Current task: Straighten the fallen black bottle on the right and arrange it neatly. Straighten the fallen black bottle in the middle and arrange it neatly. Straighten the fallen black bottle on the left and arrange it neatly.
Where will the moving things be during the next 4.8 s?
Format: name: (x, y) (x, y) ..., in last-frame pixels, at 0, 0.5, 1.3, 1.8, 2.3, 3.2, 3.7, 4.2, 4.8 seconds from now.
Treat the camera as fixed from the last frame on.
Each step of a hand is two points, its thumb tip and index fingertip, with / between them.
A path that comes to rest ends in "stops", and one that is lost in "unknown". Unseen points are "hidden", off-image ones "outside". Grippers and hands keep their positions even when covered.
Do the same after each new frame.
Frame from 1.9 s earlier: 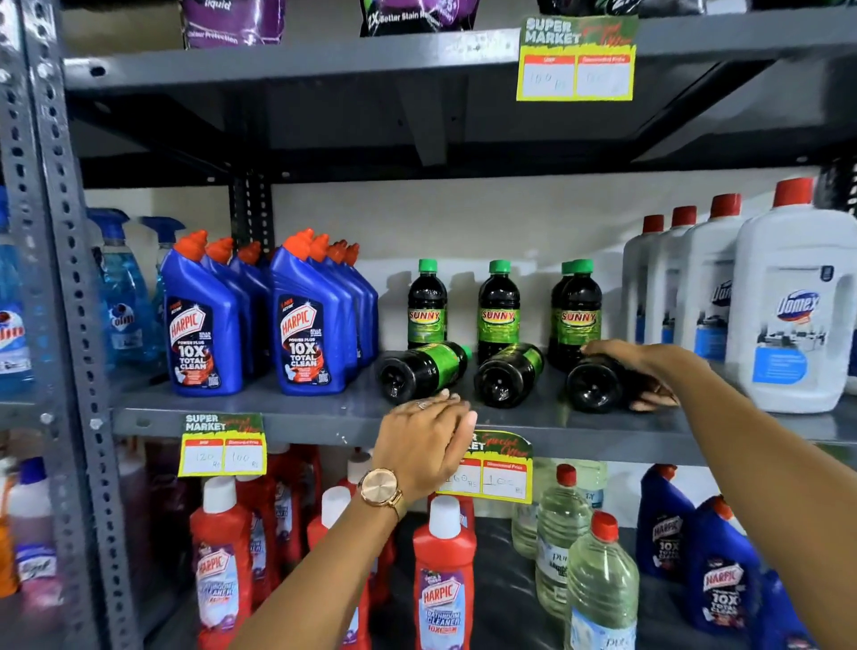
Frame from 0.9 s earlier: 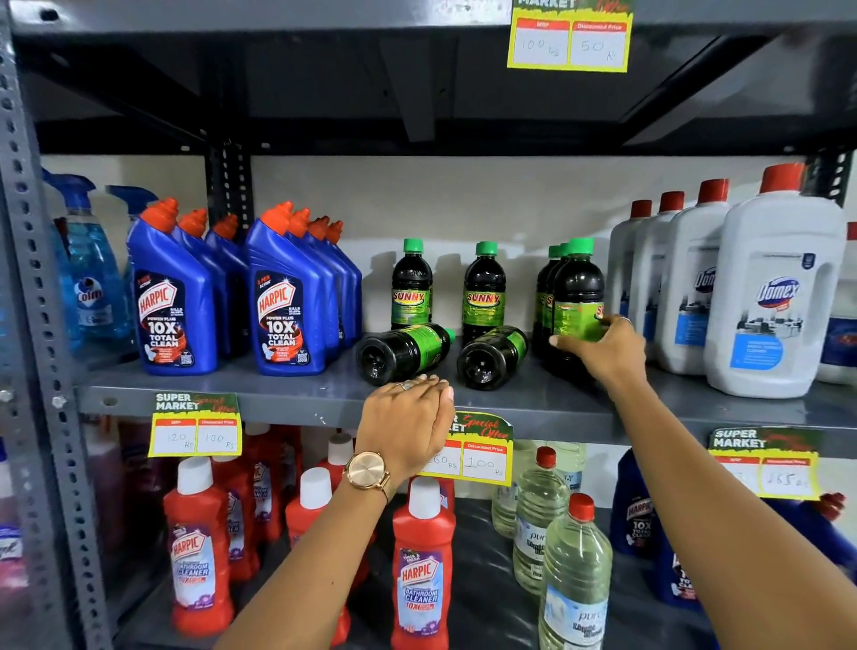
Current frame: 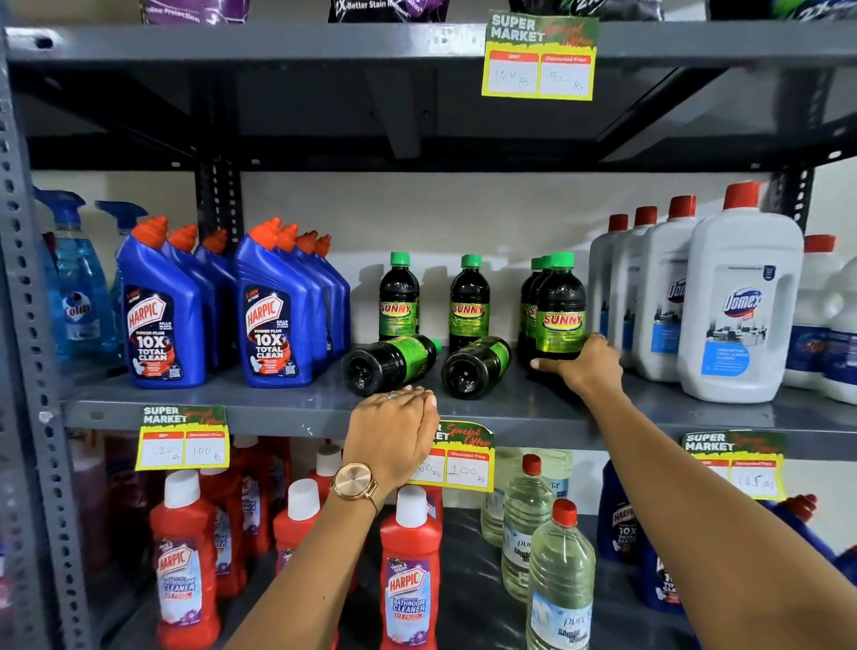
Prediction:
black Sunny bottle with green cap: (477, 366) (477, 366) (480, 321) (488, 322) (482, 321) (476, 321) stops
left hand: (429, 401)/(426, 412) (344, 387)/(339, 387) (331, 398)/(333, 397) (334, 393)/(329, 406) (333, 395)/(331, 407) (334, 395)/(331, 404) (334, 395)/(333, 407) (335, 394)/(334, 406) (334, 393)/(334, 395)
right hand: (528, 362)/(578, 352) (480, 327)/(516, 381) (460, 324)/(493, 350) (463, 355)/(488, 345) (448, 358)/(494, 346) (445, 367)/(493, 350) (446, 368)/(495, 352) (395, 324)/(434, 374) (379, 324)/(411, 354)

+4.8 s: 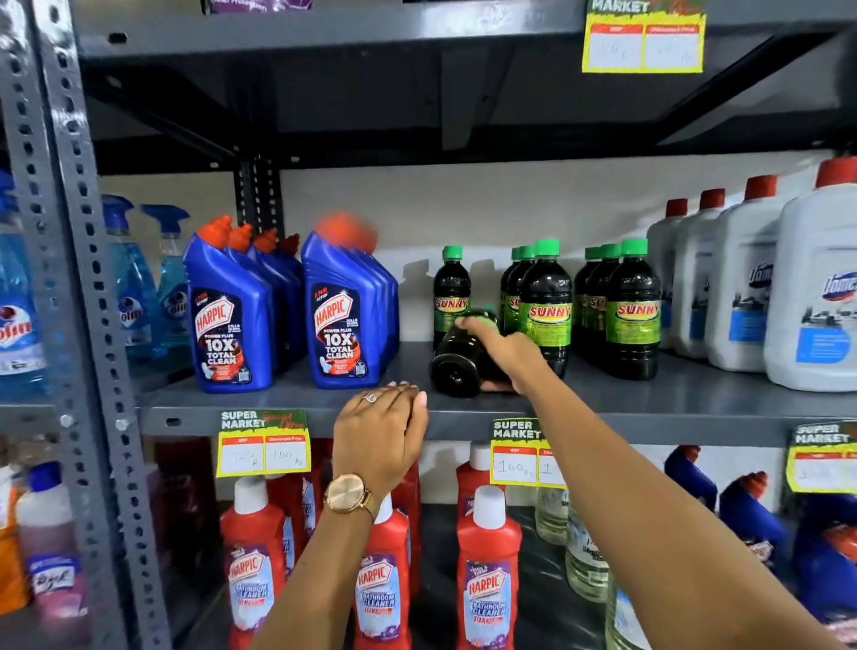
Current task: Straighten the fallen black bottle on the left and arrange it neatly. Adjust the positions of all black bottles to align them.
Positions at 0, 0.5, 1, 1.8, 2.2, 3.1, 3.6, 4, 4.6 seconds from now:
black Sunny bottle with green cap: (465, 357) (462, 314) stops
left hand: (416, 392)/(412, 395) (415, 390)/(410, 392) (415, 393)/(412, 396) (418, 397)/(415, 400) (418, 397)/(417, 403) (474, 371)/(435, 348) stops
right hand: (453, 319)/(477, 350) (444, 341)/(468, 331) (443, 357)/(469, 338) (439, 365)/(472, 340) (441, 367)/(466, 335) (526, 368)/(553, 345) stops

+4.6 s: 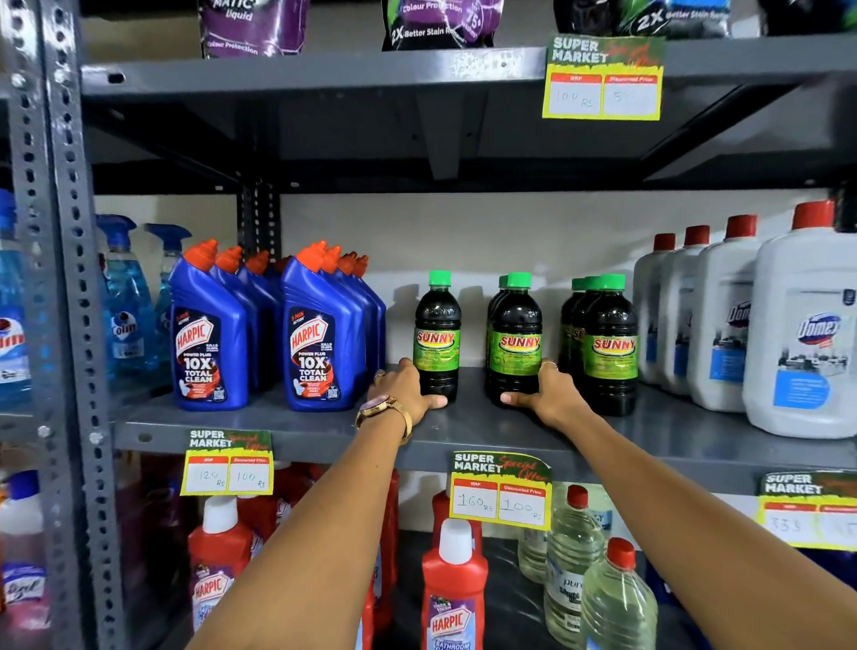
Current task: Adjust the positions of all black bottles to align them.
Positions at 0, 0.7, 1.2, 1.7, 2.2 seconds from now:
left hand: (444, 397)/(407, 370) (522, 419)/(519, 420) (541, 429)/(546, 418) stops
right hand: (499, 397)/(534, 374) (594, 398)/(659, 371) (591, 392)/(626, 380) stops

